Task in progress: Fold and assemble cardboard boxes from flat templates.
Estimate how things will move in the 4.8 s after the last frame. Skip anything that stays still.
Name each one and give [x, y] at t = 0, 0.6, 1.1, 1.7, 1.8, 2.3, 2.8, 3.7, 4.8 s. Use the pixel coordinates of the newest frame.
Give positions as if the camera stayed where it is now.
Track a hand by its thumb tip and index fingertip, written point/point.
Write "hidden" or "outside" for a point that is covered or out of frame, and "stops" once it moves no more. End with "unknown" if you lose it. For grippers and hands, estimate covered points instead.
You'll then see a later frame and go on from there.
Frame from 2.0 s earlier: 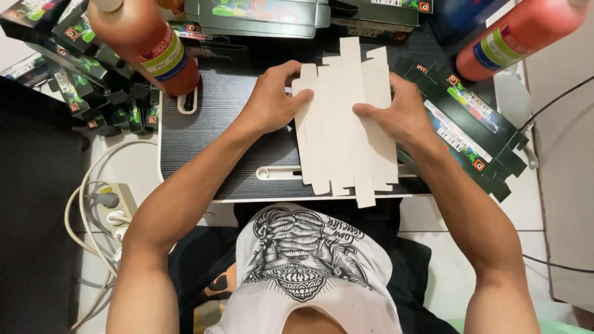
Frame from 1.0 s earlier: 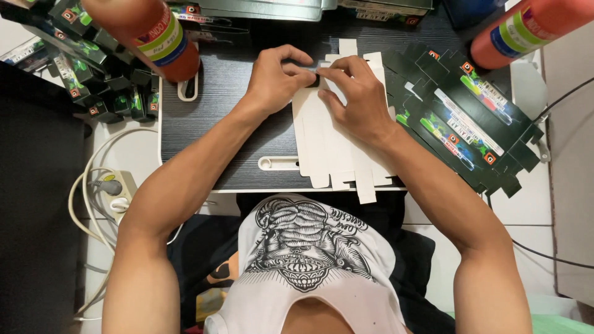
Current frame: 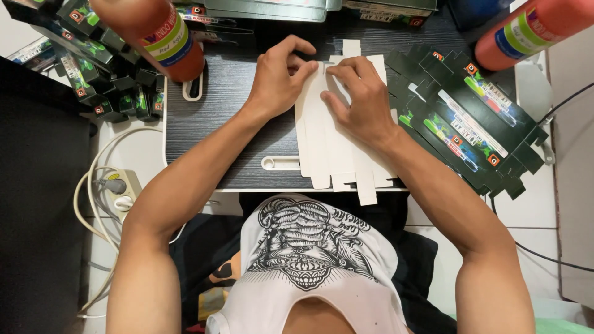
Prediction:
flat cardboard box template, white inside: [344, 124] [346, 126] [343, 118] [356, 117] [357, 119] [352, 117] [345, 119] [350, 133] [346, 134]
left hand: [316, 64]/[312, 55] [313, 73]/[317, 60] [321, 63]/[324, 48] [334, 70]/[333, 58] [337, 71]/[334, 60] [329, 71]/[329, 74] [326, 64]/[323, 75] [317, 79]/[318, 61] [341, 97]/[327, 86]
right hand: [325, 92]/[331, 72] [328, 83]/[341, 56] [355, 63]/[403, 25] [386, 50]/[428, 19] [386, 49]/[428, 19] [385, 49]/[423, 21] [365, 61]/[405, 25] [353, 75]/[368, 46] [352, 76]/[363, 52]

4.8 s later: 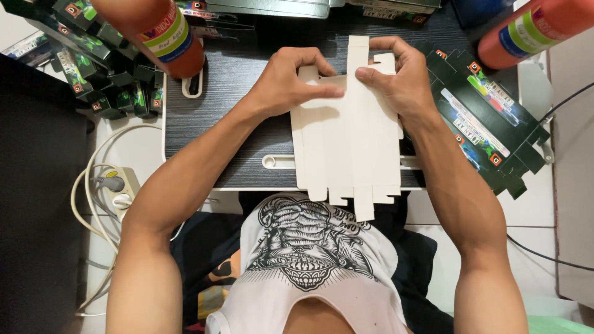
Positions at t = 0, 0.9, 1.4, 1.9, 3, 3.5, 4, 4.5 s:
flat cardboard box template, white inside: [347, 132] [341, 135] [339, 133] [340, 135] [340, 139] [342, 133] [341, 131] [335, 132]
left hand: [342, 94]/[329, 82] [339, 86]/[330, 80] [326, 68]/[323, 44] [335, 83]/[325, 93] [325, 90]/[314, 97] [327, 77]/[323, 78] [334, 74]/[327, 77] [319, 72]/[320, 27]
right hand: [353, 72]/[365, 49] [347, 79]/[356, 54] [347, 74]/[360, 54] [347, 76]/[359, 52] [344, 84]/[355, 55] [350, 78]/[362, 51] stops

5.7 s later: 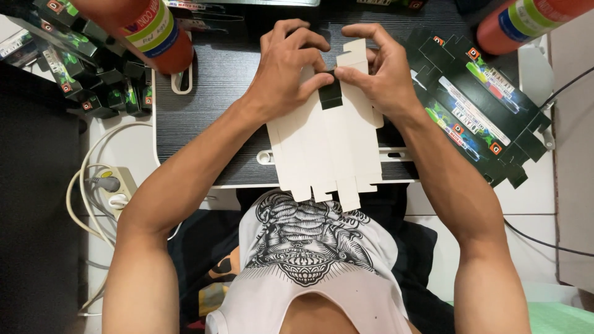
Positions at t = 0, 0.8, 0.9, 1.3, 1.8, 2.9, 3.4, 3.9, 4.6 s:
left hand: [333, 80]/[320, 75] [330, 86]/[333, 51] [318, 75]/[329, 56] [328, 59]/[318, 22] [333, 72]/[327, 60] [323, 67]/[311, 70] [327, 64]/[316, 63] [324, 65]/[326, 28] [322, 58]/[326, 43]
right hand: [334, 72]/[345, 34] [347, 57]/[353, 31] [344, 59]/[351, 30] [331, 78]/[348, 27] [334, 73]/[358, 25] [334, 70]/[354, 27] [338, 68]/[354, 28] [338, 75]/[347, 33] [334, 67]/[341, 63]

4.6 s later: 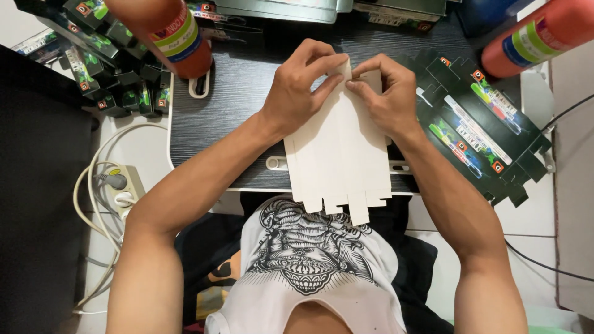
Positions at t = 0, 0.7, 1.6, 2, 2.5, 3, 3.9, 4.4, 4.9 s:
flat cardboard box template, white inside: [337, 139] [334, 140] [336, 145] [338, 145] [340, 147] [340, 128] [349, 136] [340, 142] [342, 146]
left hand: [339, 73]/[344, 59] [343, 79]/[339, 78] [334, 68]/[338, 73] [348, 72]/[340, 74] [355, 87]/[339, 76] [309, 49]/[328, 33] [355, 78]/[352, 73] [347, 86]/[333, 84] [343, 89]/[332, 86]
right hand: [349, 82]/[356, 79] [345, 80]/[351, 80] [347, 82]/[351, 76] [348, 80]/[354, 77] [341, 84]/[351, 78] [351, 82]/[357, 70] [363, 70]/[355, 71] [352, 75]/[355, 82] [351, 78]/[355, 85]

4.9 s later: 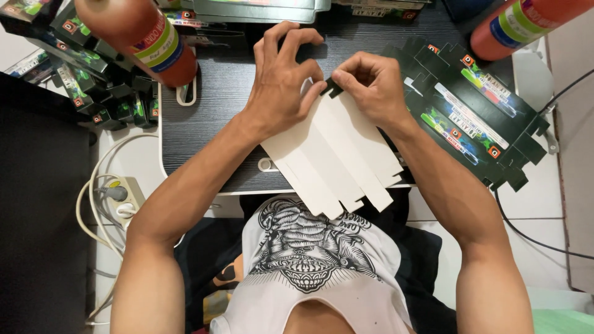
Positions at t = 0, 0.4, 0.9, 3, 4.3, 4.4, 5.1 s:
flat cardboard box template, white inside: [329, 141] [331, 132] [327, 135] [359, 100] [310, 125] [311, 126] [323, 138]
left hand: [325, 84]/[313, 82] [345, 97]/[312, 59] [335, 77]/[314, 68] [298, 35]/[293, 49] [336, 65]/[321, 57] [333, 61]/[323, 57] [334, 64]/[325, 63]
right hand: [333, 73]/[337, 79] [328, 90]/[327, 70] [332, 91]/[333, 80] unknown

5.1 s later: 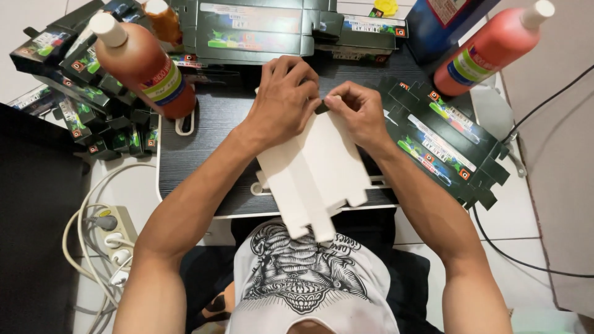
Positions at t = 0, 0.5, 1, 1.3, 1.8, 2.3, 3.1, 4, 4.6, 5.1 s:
flat cardboard box template, white inside: [313, 164] [316, 152] [313, 154] [317, 158] [312, 155] [312, 154] [321, 154] [325, 155] [324, 158] [327, 152]
left hand: [320, 101]/[312, 100] [324, 101]/[314, 92] [322, 90]/[313, 86] [322, 99]/[313, 97] [319, 98]/[310, 97] [320, 97]/[310, 97] [312, 100]/[313, 76] [318, 104]/[306, 104] [321, 109]/[310, 103] [323, 113]/[314, 100]
right hand: [327, 99]/[330, 104] [332, 94]/[332, 97] [325, 108]/[339, 105] [323, 111]/[329, 103] [322, 109]/[332, 108] [323, 106]/[332, 106] [333, 105]/[341, 89] [332, 104]/[339, 95] [332, 105]/[341, 98] [337, 100]/[346, 92]

